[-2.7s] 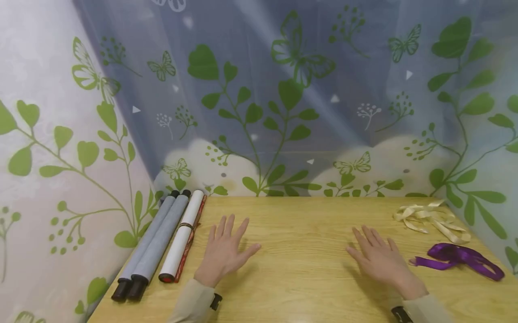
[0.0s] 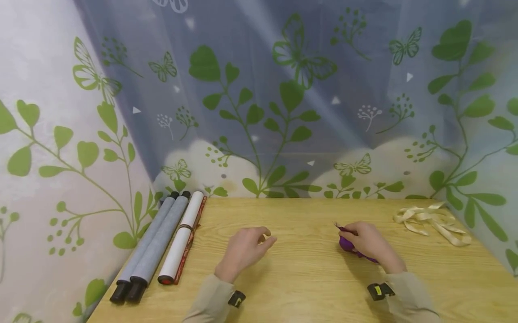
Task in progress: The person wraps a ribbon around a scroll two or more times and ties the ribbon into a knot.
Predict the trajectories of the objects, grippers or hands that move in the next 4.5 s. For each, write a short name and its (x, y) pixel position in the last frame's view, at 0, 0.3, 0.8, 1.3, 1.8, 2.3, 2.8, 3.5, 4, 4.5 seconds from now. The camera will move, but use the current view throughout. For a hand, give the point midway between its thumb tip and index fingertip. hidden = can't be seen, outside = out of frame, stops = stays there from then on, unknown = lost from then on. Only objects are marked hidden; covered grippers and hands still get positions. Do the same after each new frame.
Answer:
purple satin ribbon: (350, 246) (326, 244) (301, 252) (294, 252) (293, 256) (313, 231) (313, 231) (305, 232) (307, 232) (316, 241)
left hand: (273, 233) (279, 234) (290, 234) (278, 222) (230, 207) (230, 215) (256, 235) (234, 234) (251, 240) (245, 240)
right hand: (336, 232) (313, 224) (288, 225) (295, 252) (344, 221) (366, 222) (352, 236) (378, 219) (376, 240) unknown

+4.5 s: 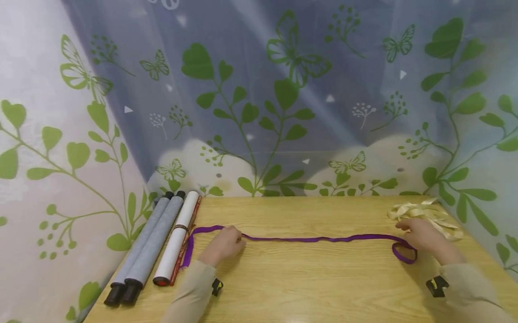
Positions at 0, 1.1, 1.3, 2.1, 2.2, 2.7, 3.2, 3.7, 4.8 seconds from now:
white scroll with red trim: (177, 236) (177, 236) (177, 236) (177, 236) (177, 236) (177, 236) (180, 233) (180, 237) (190, 227)
left hand: (241, 239) (242, 244) (239, 244) (229, 238) (226, 237) (203, 237) (190, 239) (185, 235) (195, 220)

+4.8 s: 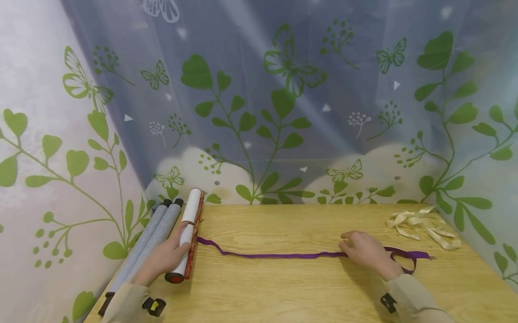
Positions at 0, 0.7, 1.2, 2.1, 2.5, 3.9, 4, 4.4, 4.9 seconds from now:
white scroll with red trim: (186, 233) (234, 240) (255, 243) (283, 246) (289, 247) (295, 249) stops
left hand: (193, 227) (242, 239) (262, 241) (291, 247) (297, 248) (303, 248) (299, 246) (275, 244) (276, 247)
right hand: (336, 237) (328, 240) (320, 240) (296, 234) (295, 237) (299, 242) (300, 242) (306, 242) (312, 244)

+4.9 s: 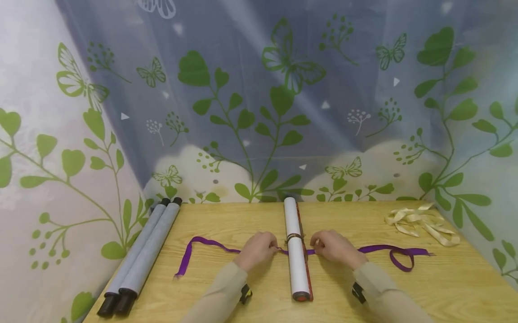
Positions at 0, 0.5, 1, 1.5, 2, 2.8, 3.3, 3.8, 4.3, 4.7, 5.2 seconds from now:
purple satin ribbon: (309, 252) (309, 246) (304, 237) (308, 240) (306, 235) (291, 223) (291, 219) (294, 220) (295, 221) stops
left hand: (276, 245) (279, 237) (278, 235) (273, 236) (269, 227) (285, 211) (284, 206) (282, 202) (289, 214) (290, 221) (291, 220)
right hand: (311, 243) (307, 233) (305, 233) (314, 234) (307, 221) (290, 209) (286, 211) (289, 205) (291, 204) (288, 208) (293, 207)

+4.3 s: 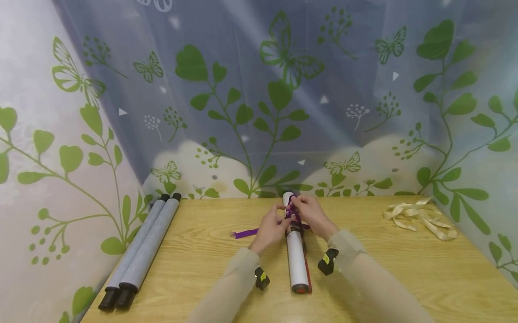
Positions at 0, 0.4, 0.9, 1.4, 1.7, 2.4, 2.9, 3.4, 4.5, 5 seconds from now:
purple satin ribbon: (294, 216) (294, 218) (294, 220) (290, 222) (290, 218) (294, 219) (294, 226) stops
left hand: (287, 209) (288, 216) (289, 215) (284, 211) (272, 201) (256, 207) (244, 219) (245, 219) (270, 228) (250, 212)
right hand: (290, 200) (287, 204) (291, 202) (297, 198) (310, 190) (339, 188) (350, 196) (350, 199) (300, 223) (300, 223)

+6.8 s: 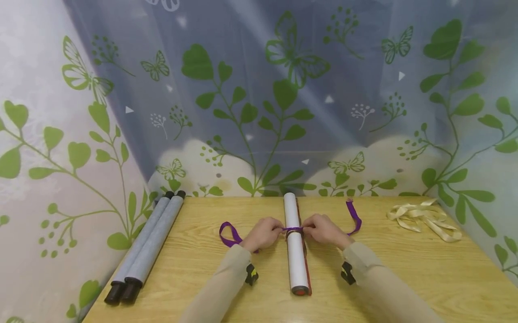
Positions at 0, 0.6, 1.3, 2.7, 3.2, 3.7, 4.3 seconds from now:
purple satin ribbon: (294, 230) (294, 230) (292, 227) (288, 224) (289, 225) (286, 223) (286, 221)
left hand: (282, 226) (262, 221) (277, 207) (282, 212) (283, 210) (273, 210) (267, 218)
right hand: (300, 227) (313, 224) (329, 193) (284, 198) stops

